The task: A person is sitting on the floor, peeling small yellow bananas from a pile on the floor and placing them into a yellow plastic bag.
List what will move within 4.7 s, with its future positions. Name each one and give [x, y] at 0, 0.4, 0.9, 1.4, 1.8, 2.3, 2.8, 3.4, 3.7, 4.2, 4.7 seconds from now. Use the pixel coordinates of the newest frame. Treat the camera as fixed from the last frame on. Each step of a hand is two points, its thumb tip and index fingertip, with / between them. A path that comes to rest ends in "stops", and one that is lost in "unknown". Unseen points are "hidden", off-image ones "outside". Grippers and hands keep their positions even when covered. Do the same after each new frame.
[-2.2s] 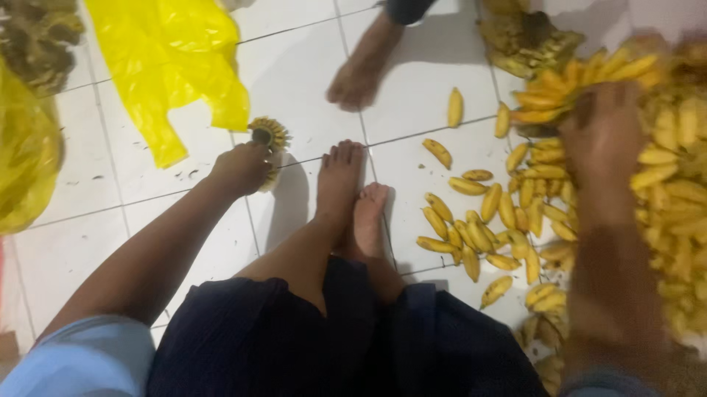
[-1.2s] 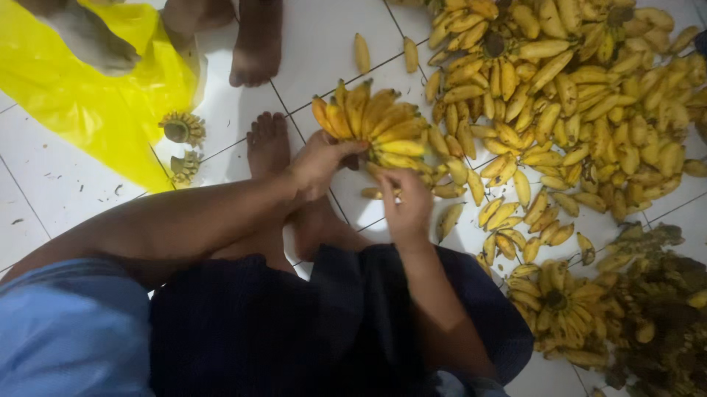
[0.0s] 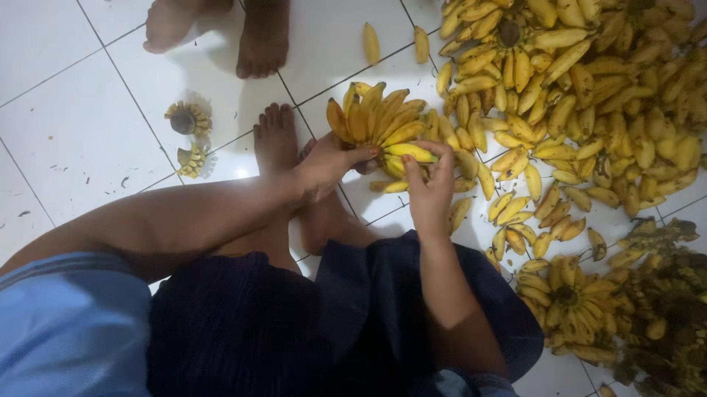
large banana bunch: [376, 130] [372, 128] [377, 127] [376, 125] [356, 117] [376, 131] [373, 143] [370, 141] [378, 137] [377, 139] [378, 149]
left hand: [393, 158]/[374, 139] [386, 158]/[372, 137] [387, 153]/[376, 134] [387, 153]/[373, 131] [360, 144]/[352, 128] [367, 154]/[369, 140] [308, 149]/[285, 109] [369, 164]/[360, 152] [380, 159]/[372, 152] [376, 164]/[371, 154] [378, 171]/[372, 159]
right hand: [416, 161]/[427, 150] [394, 163]/[411, 154] [413, 160]/[419, 149] [425, 158]/[430, 149] [450, 153]/[464, 143] [429, 155]/[436, 130] [400, 168]/[406, 146] [389, 168]/[398, 152] [408, 158]/[415, 144] [404, 171]/[416, 156] [376, 185]/[381, 169]

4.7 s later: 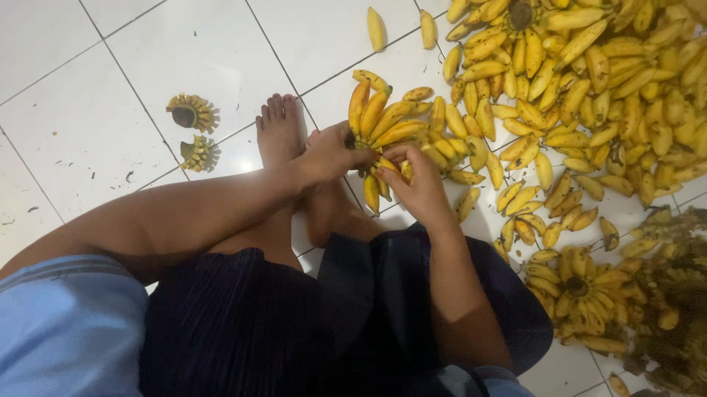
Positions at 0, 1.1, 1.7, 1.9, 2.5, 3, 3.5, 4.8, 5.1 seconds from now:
large banana bunch: [382, 138] [384, 141] [377, 145] [383, 144] [381, 128] [389, 130] [393, 136] [369, 113] [376, 112]
left hand: [383, 160]/[376, 148] [373, 159]/[364, 156] [373, 159]/[361, 157] [378, 163]/[364, 157] [366, 144]/[364, 142] [376, 141]/[377, 140] [387, 155]/[385, 146] [367, 131]/[369, 116] [372, 133]/[373, 115]
right hand: [381, 175]/[386, 158] [456, 143]/[439, 118] [393, 159]/[403, 144] [410, 156]/[421, 141] [460, 150]/[463, 130] [436, 142]/[443, 127] [414, 161]/[418, 142] [451, 158]/[482, 127] [393, 164]/[399, 131]

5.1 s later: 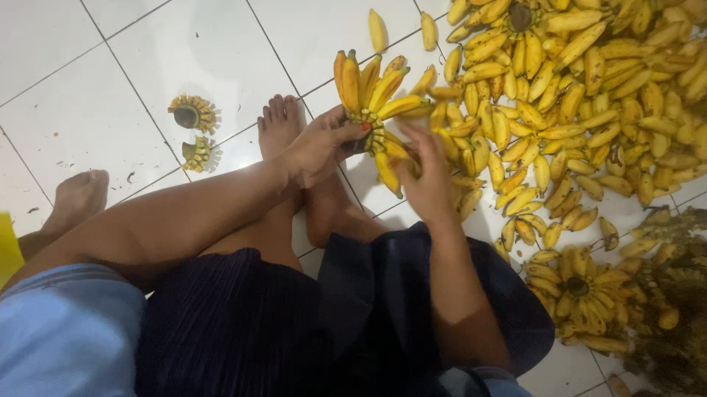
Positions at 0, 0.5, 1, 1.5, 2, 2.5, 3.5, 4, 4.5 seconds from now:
large banana bunch: [378, 112] [379, 119] [385, 121] [366, 100] [344, 93] [25, 111] outside [238, 109] [238, 105]
left hand: [374, 133]/[375, 116] [381, 136]/[385, 126] [379, 130]/[384, 134] [364, 127]/[366, 117] [335, 119]/[336, 121] [33, 142]/[47, 135] outside [235, 133]/[241, 139] [231, 127]/[238, 132]
right hand: [395, 165]/[400, 131] [380, 175]/[394, 146] [381, 174]/[396, 145] [430, 160]/[443, 134] [409, 150]/[418, 165] [362, 220]/[383, 210] [220, 209]/[218, 190] [244, 100]/[242, 87] [246, 95]/[243, 87]

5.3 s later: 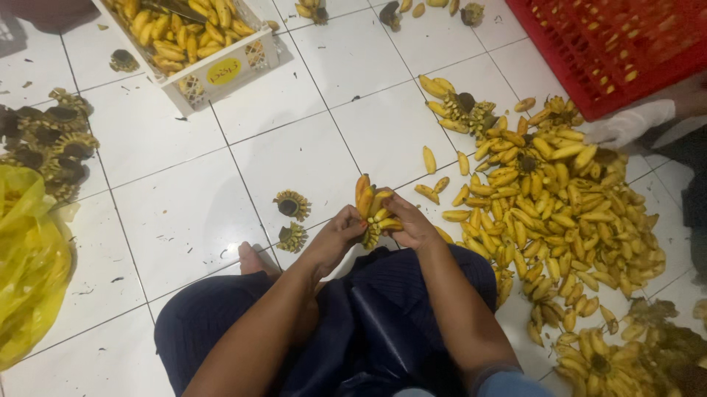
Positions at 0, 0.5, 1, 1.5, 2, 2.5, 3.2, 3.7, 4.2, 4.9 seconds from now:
large banana bunch: [373, 214] [362, 211] [357, 207] [356, 213] [362, 213] [370, 223] [331, 231] [325, 248] [318, 266] [321, 265]
small banana bunch: [525, 163] [525, 163] [525, 163] [525, 163] [525, 163] [525, 163] [525, 163] [525, 163] [527, 169] [472, 183]
left hand: [369, 230]/[364, 229] [355, 227]/[354, 230] [348, 225]/[349, 225] [351, 226]/[356, 231] [358, 229]/[355, 230] [367, 238]/[364, 233] [337, 239]/[333, 237] [316, 247]/[313, 244] [336, 240]/[324, 238] [352, 238]/[344, 232]
right hand: [382, 206]/[378, 201] [372, 210]/[370, 201] [365, 212]/[366, 200] [452, 190]/[474, 185] [405, 195]/[396, 178] [379, 207]/[372, 208] [418, 189]/[419, 186] [508, 229]/[511, 228] [532, 174]/[553, 160] [482, 193]/[496, 177]

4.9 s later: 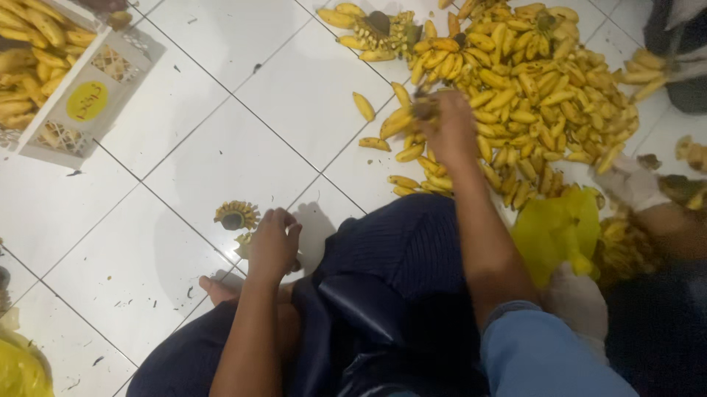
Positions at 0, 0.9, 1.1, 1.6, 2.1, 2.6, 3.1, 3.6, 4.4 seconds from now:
small banana bunch: [414, 115] [284, 201] [287, 205] [300, 214] [295, 221] [300, 218] [279, 226] [283, 216] [286, 209]
left hand: [302, 234]/[293, 230] [290, 210]/[270, 201] [294, 215]/[275, 210] [302, 222]/[290, 217] [295, 224]/[283, 223] [288, 224]/[288, 220] [283, 221]/[273, 221] [269, 213]/[265, 216] [289, 214]/[267, 220]
right hand: [421, 130]/[431, 105] [287, 185]/[277, 187] [288, 201]/[283, 199] [300, 205]/[295, 198] [300, 212]/[292, 205] [306, 207]/[298, 203] [315, 201]/[315, 188] [300, 198]/[298, 182] [290, 221]/[283, 208]

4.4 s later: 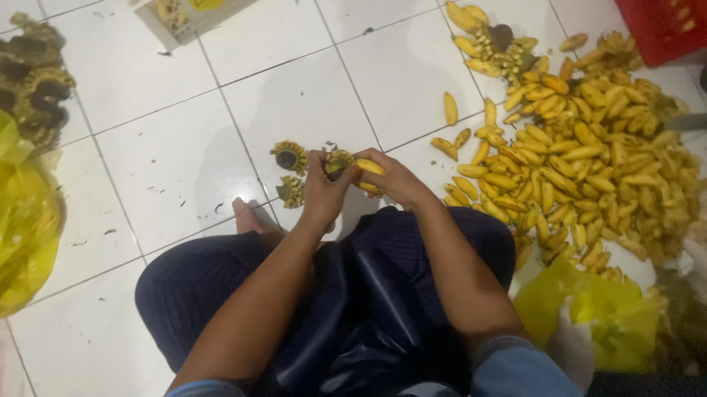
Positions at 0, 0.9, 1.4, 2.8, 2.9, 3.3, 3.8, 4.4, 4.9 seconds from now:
small banana bunch: [349, 169] [315, 190] [329, 168] [329, 168] [329, 168] [329, 168] [329, 168] [329, 168] hidden
thick dark banana stem with stubs: [495, 40] [495, 40] [495, 40] [448, 137] [433, 150] [375, 162] [363, 148] [325, 129] [325, 129]
curved banana stem with stubs: [517, 56] [517, 56] [517, 56] [459, 153] [441, 167] [370, 197] [369, 196] [362, 183] [361, 175]
left hand: [358, 173]/[333, 169] [328, 205]/[319, 190] [386, 216]/[378, 223] [369, 224]/[365, 205] [370, 218]/[367, 195] [359, 209]/[355, 159] [363, 220]/[347, 194] [366, 200]/[340, 189] [363, 196]/[337, 179]
right hand: [355, 180]/[350, 165] [518, 187]/[527, 164] [496, 76]/[527, 49] [438, 165]/[462, 136] [426, 183]/[445, 149] [376, 208]/[355, 181] [379, 180]/[354, 154] [355, 198]/[364, 189] [369, 198]/[370, 187]

